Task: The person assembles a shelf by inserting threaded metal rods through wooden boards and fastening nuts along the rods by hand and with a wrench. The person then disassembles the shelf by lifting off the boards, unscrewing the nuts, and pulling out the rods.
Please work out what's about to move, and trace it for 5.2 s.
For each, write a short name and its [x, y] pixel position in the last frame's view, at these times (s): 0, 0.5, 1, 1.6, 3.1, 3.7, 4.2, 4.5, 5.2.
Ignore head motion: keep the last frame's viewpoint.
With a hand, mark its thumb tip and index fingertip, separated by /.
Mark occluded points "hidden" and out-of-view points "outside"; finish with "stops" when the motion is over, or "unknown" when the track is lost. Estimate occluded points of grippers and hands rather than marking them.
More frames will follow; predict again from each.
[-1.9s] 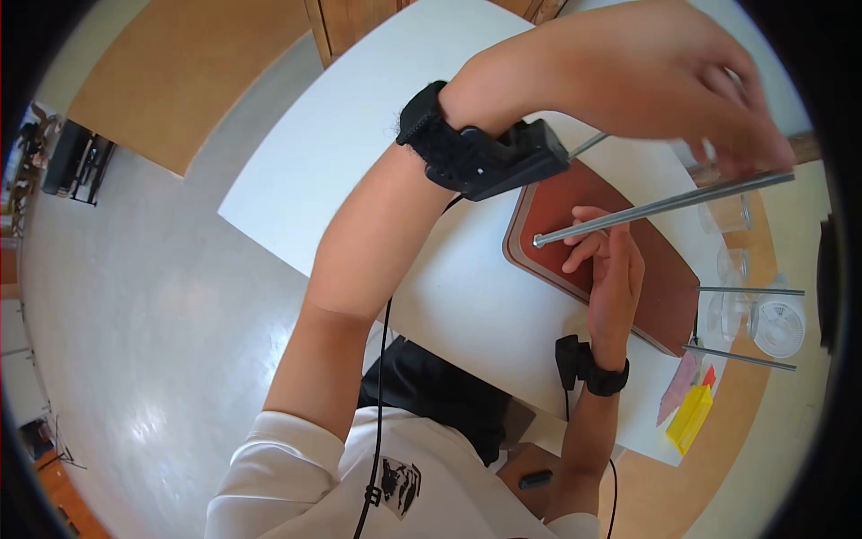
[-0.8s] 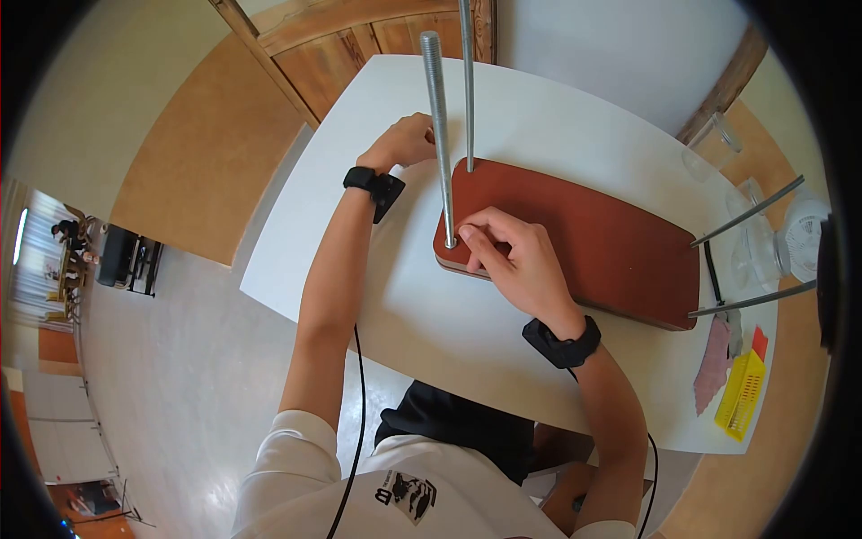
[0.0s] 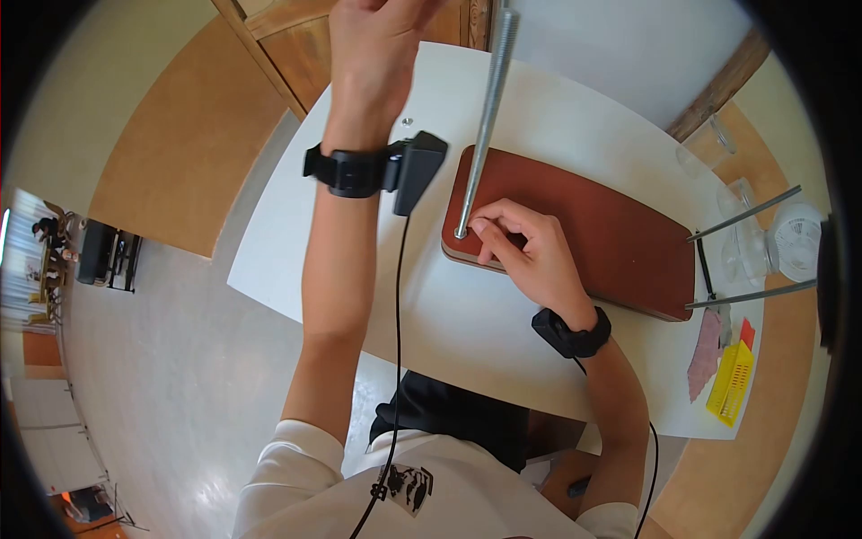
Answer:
small silver hex nut: [458, 101] [478, 49] outside outside hidden hidden outside outside outside

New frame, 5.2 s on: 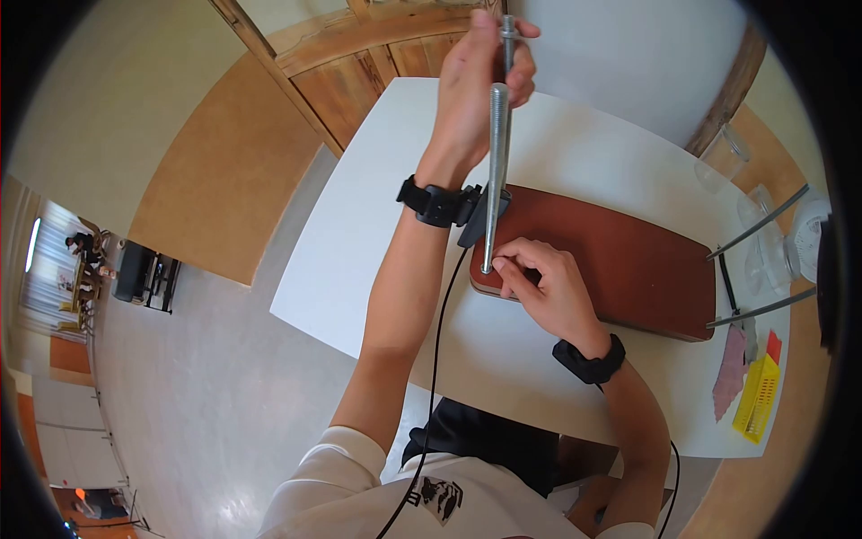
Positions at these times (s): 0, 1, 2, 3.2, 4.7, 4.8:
small silver hex nut: [508, 32] [484, 30] hidden hidden hidden hidden
left hand: [486, 22]/[534, 34] [451, 18]/[499, 26] [445, 24]/[500, 32] [476, 38]/[527, 54] [453, 46]/[505, 47] [476, 47]/[526, 47]

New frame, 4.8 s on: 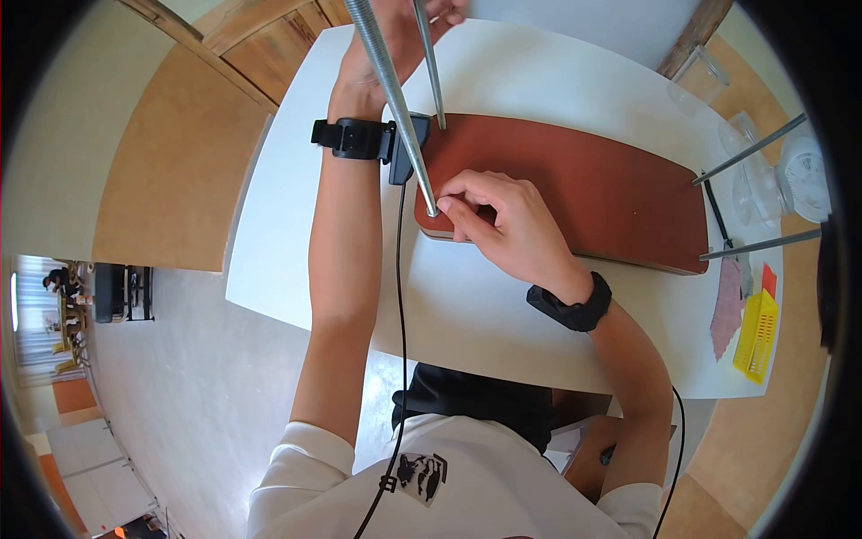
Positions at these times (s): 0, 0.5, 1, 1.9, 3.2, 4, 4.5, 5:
left hand: outside outside outside outside/[430, 5] [419, 2]/[440, 6] [435, 18]/[447, 16] [390, 12]/[413, 13] [377, 10]/[397, 6]

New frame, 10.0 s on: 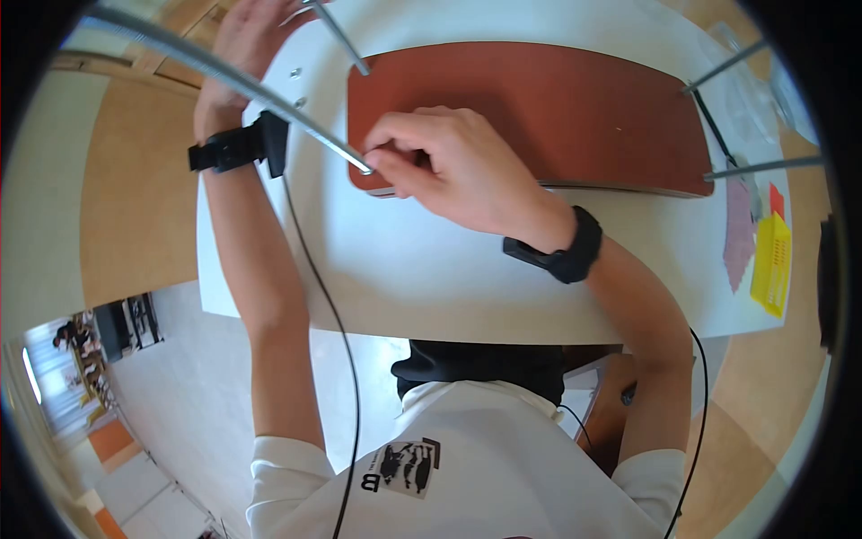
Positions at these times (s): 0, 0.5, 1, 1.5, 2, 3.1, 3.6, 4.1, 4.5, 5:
small silver hex nut: [314, 4] [317, 9] [320, 14] [320, 13] hidden hidden hidden [332, 16] [339, 19] [335, 24]
left hand: outside outside outside outside [314, 5]/outside [283, 9]/outside [290, 16]/outside [291, 13]/outside [282, 20]/[285, 5] [294, 14]/outside

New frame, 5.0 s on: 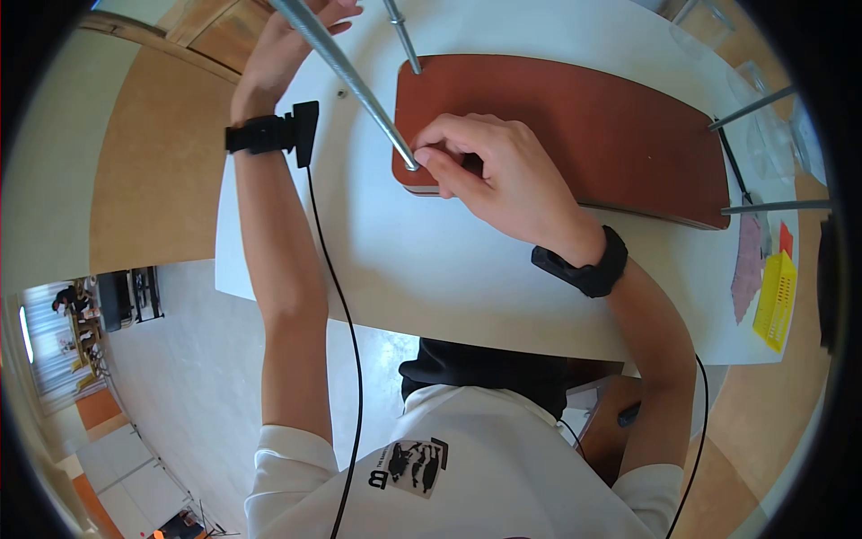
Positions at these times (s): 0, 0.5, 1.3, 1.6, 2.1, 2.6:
left hand: [359, 3]/outside [378, 18]/outside [361, 17]/outside [388, 27]/outside [373, 42]/[388, 4] [357, 19]/outside

